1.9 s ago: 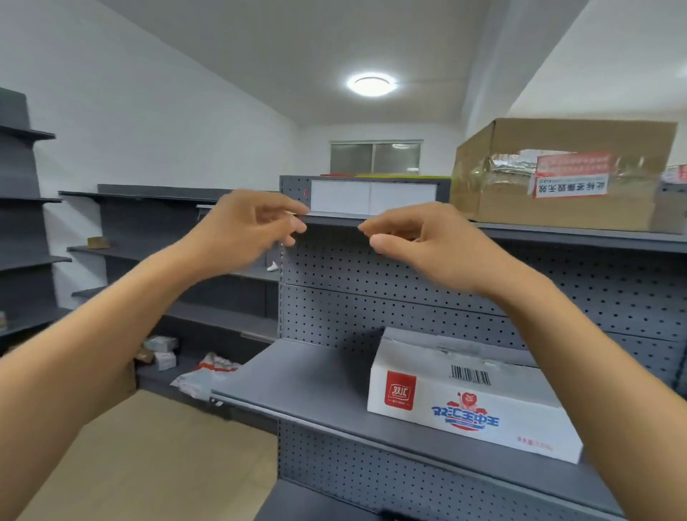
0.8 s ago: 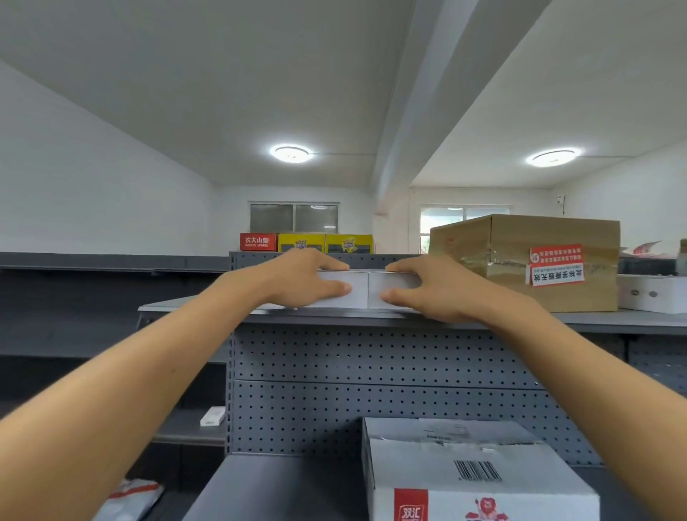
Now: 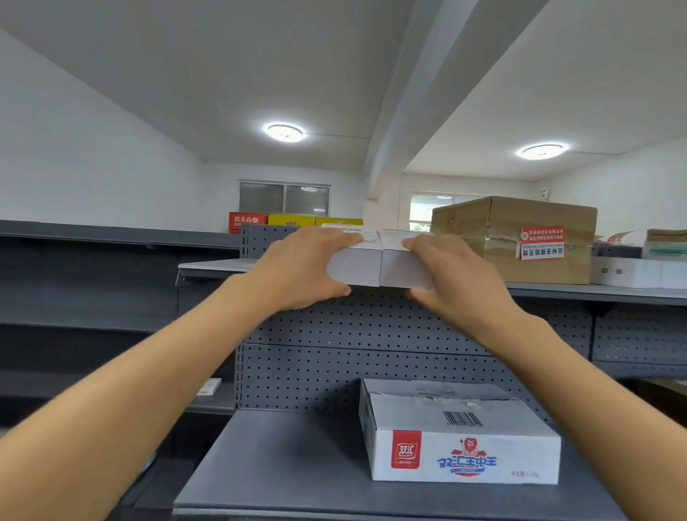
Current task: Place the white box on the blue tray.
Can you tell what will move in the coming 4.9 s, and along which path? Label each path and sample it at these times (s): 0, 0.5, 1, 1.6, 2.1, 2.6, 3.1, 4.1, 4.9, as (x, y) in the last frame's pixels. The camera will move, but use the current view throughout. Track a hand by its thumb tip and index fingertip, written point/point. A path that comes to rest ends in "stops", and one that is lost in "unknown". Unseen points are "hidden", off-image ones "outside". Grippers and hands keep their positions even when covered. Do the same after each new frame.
white box with shipping label: (348, 258) (346, 248) (357, 261) (609, 312) outside outside outside outside outside
white box with shipping label: (411, 259) (419, 251) (464, 269) outside hidden hidden hidden hidden hidden
left hand: (352, 286)/(360, 227) (352, 299)/(367, 238) (351, 319)/(377, 265) (602, 399)/(660, 337) outside outside outside outside outside
right hand: (412, 287)/(408, 237) (420, 304)/(395, 255) (478, 334)/(441, 284) outside unknown

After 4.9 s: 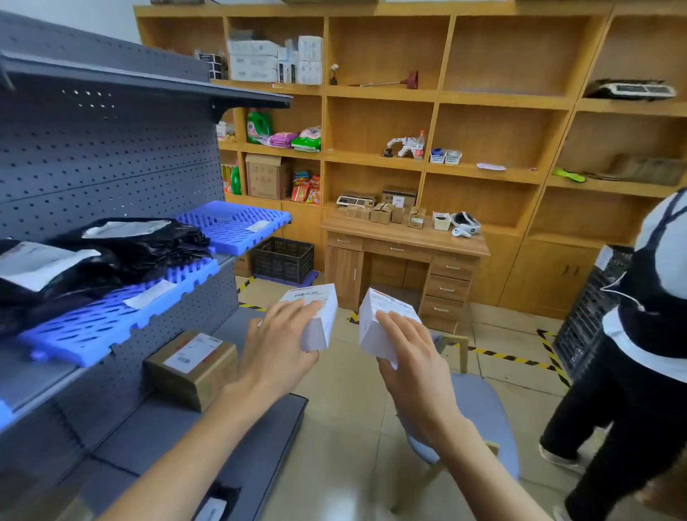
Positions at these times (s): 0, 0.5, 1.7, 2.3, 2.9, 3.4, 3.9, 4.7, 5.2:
white box with shipping label: (309, 315) (321, 274) (201, 207) (204, 217) (200, 219) (200, 219) hidden hidden hidden
white box with shipping label: (388, 323) (386, 276) (255, 186) (250, 192) (265, 194) hidden hidden hidden hidden
left hand: (311, 343)/(317, 298) (328, 295)/(328, 261) (218, 216)/(213, 190) (227, 225)/(219, 205) (240, 256)/(225, 245) (139, 418)/(91, 414) outside unknown
right hand: (383, 362)/(381, 316) (385, 307)/(383, 271) (263, 209)/(244, 188) (248, 209)/(232, 194) (242, 231)/(229, 221) (173, 345)/(139, 336) outside unknown

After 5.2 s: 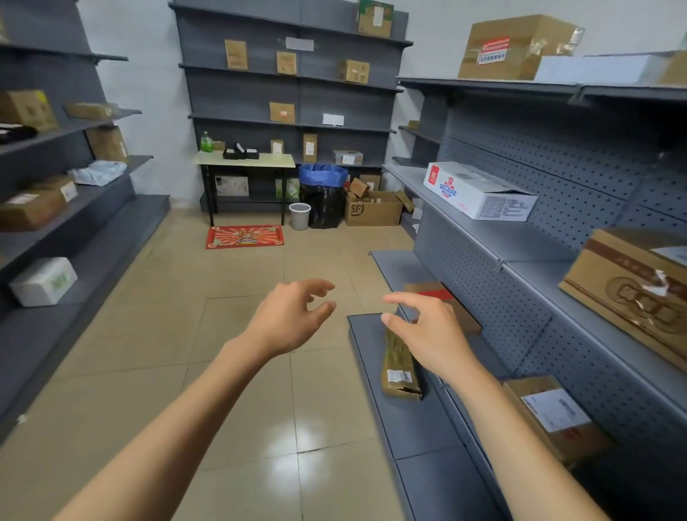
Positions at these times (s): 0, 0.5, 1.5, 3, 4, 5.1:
white box with shipping label: (562, 70) (562, 70) (562, 70) (559, 68) (519, 62) (502, 65)
white box with shipping label: (623, 70) (623, 70) (623, 70) (620, 71) (582, 66) (575, 74)
left hand: (333, 301)/(334, 286) (347, 234)/(346, 226) (439, 150)/(448, 139) (586, 64)/(609, 48) (539, 67)/(566, 49) (507, 111)/(530, 61)
right hand: (385, 314)/(382, 296) (384, 238)/(380, 226) (464, 162)/(469, 149) (583, 64)/(620, 41) (543, 67)/(581, 47) (537, 113)/(544, 69)

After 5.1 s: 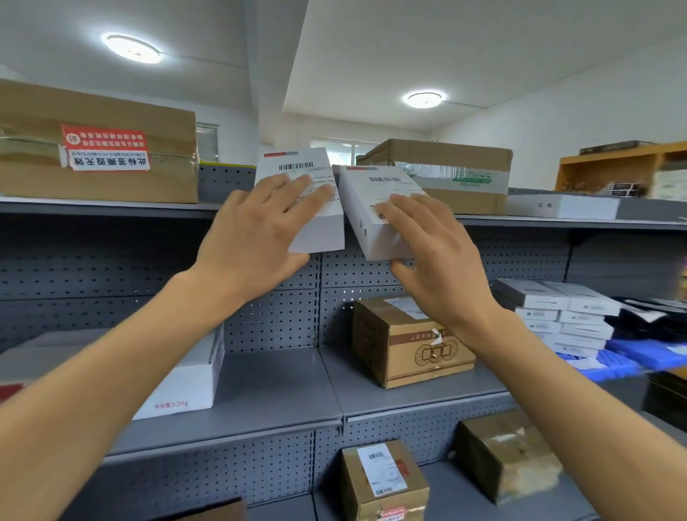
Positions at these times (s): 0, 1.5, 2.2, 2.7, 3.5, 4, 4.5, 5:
white box with shipping label: (302, 199) (677, 390) outside outside outside outside (676, 305) (644, 312)
white box with shipping label: (384, 209) outside outside outside outside outside outside outside
left hand: (295, 256)/(317, 191) outside outside outside outside outside outside outside
right hand: (402, 259)/(386, 208) outside outside outside outside outside outside outside

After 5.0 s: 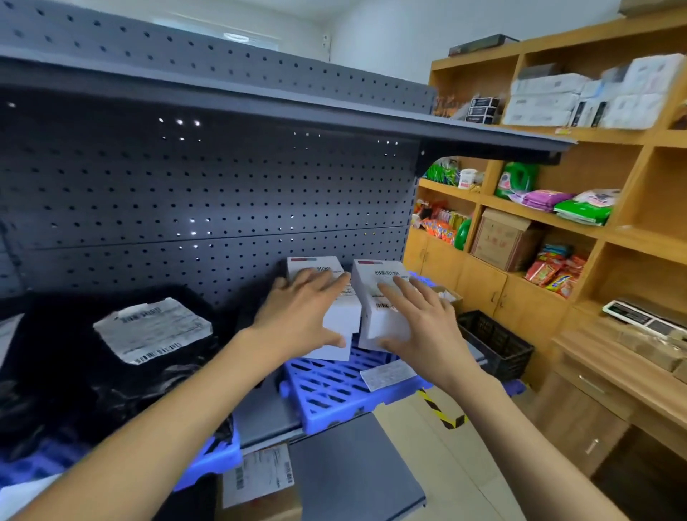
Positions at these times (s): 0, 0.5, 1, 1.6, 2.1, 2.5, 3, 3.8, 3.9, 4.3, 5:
white box with shipping label: (323, 294) (325, 296) (311, 303) stops
left hand: (348, 337)/(346, 265) (342, 322)/(336, 277) (214, 398)/(198, 343) unknown
right hand: (378, 335)/(382, 282) (381, 323)/(385, 284) (289, 373)/(292, 314) outside unknown

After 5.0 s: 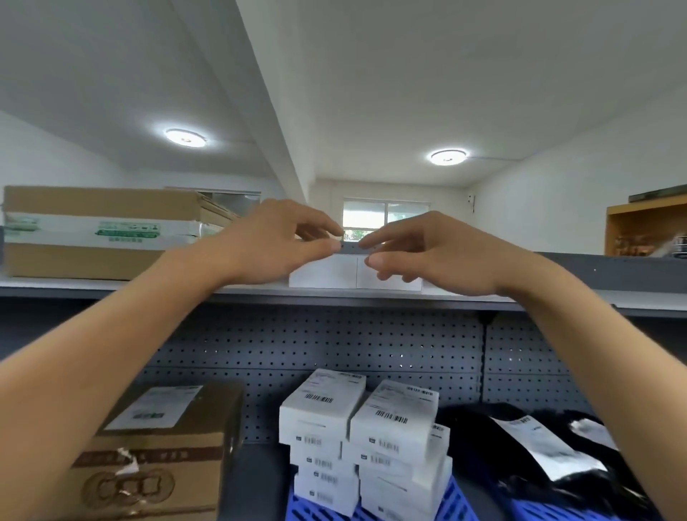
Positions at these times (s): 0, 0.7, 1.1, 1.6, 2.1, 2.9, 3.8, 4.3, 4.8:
white box with shipping label: (323, 271) (326, 272) (325, 274) (314, 274) (298, 272) (415, 319) outside outside outside
white box with shipping label: (390, 273) (389, 277) (389, 276) (401, 271) (401, 276) (556, 338) outside outside outside
left hand: (344, 243)/(348, 235) (363, 255)/(347, 259) (361, 257)/(347, 257) (329, 319)/(336, 258) (298, 317)/(322, 239) (424, 394)/(457, 260) outside outside outside
right hand: (370, 257)/(356, 246) (353, 258)/(358, 257) (355, 257)/(358, 260) (376, 312)/(375, 249) (392, 319)/(374, 251) (538, 453)/(568, 295) outside outside outside

